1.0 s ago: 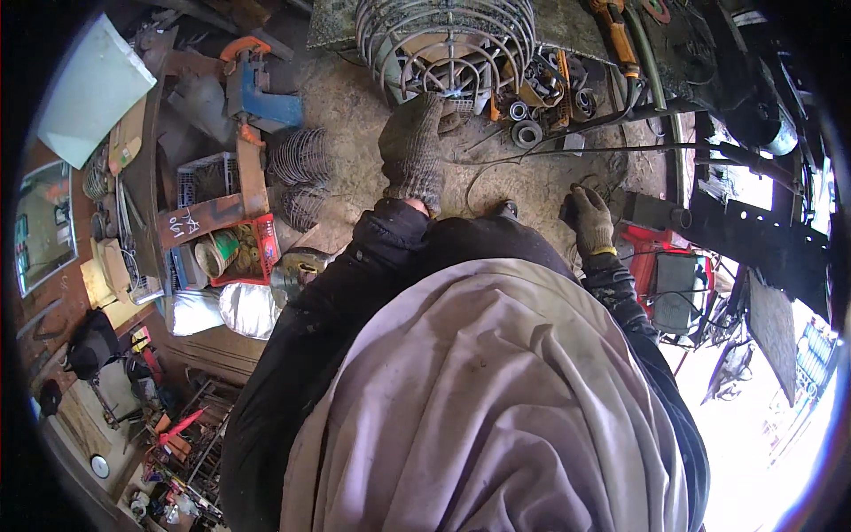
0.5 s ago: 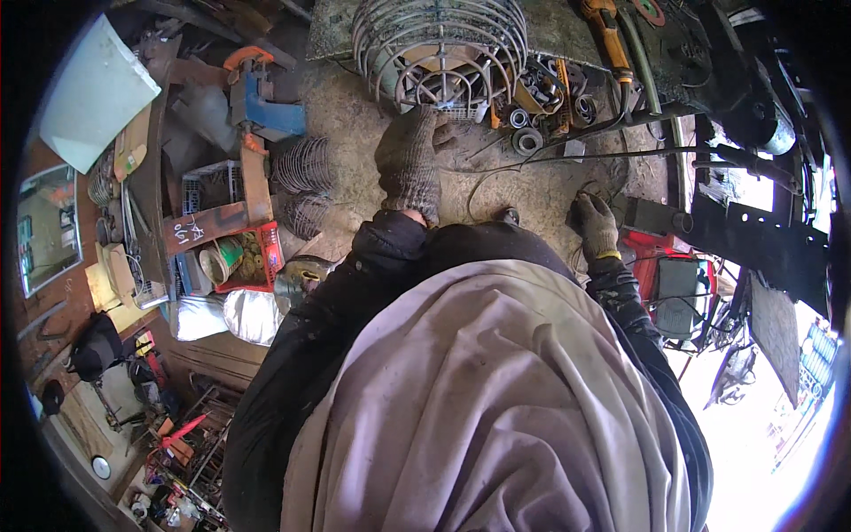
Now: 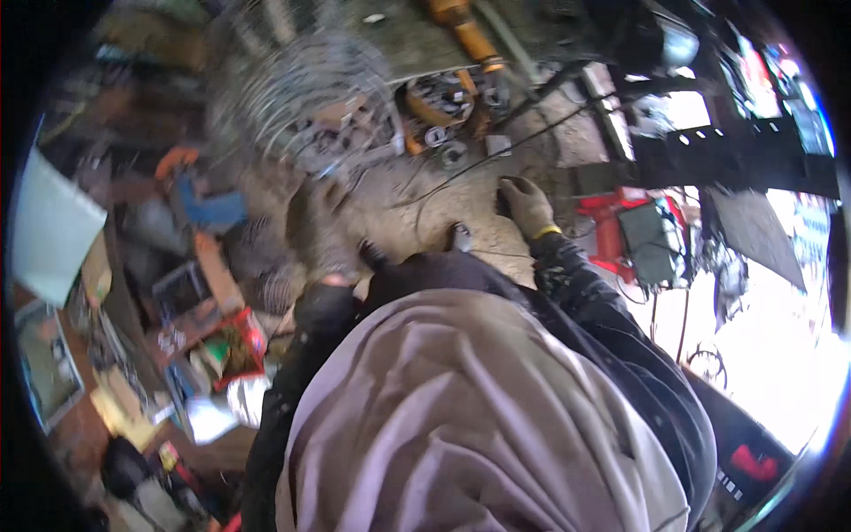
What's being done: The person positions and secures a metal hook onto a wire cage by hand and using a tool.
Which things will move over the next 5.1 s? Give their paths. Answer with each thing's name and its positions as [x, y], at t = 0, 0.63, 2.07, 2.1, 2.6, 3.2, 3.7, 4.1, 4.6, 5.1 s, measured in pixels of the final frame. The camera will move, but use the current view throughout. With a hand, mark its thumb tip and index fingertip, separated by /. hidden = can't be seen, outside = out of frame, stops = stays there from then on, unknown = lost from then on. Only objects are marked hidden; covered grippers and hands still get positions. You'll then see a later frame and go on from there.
round wire cage: [316, 106] [317, 100] [314, 117] [312, 116] [326, 136] [333, 146] stops
black welding torch with cable: [668, 85] [666, 87] [654, 139] [640, 137] [547, 140] [489, 143] [464, 150] [452, 152] [446, 151] [444, 153]
left hand: [322, 183]/[332, 175] [306, 183]/[313, 173] [324, 173]/[334, 170] [325, 172]/[334, 170] [332, 180]/[341, 175] [337, 185]/[330, 172] [342, 192]/[332, 177] [342, 189]/[335, 175] [341, 182]/[334, 171] [344, 192]/[333, 174]
right hand: [509, 180]/[502, 181] [635, 76]/[648, 93] [630, 183]/[642, 157] [616, 183]/[628, 159] [509, 190]/[521, 158] [462, 197]/[463, 157] [454, 189]/[448, 156] [448, 186]/[444, 152] [444, 185]/[440, 152] [440, 186]/[438, 151]

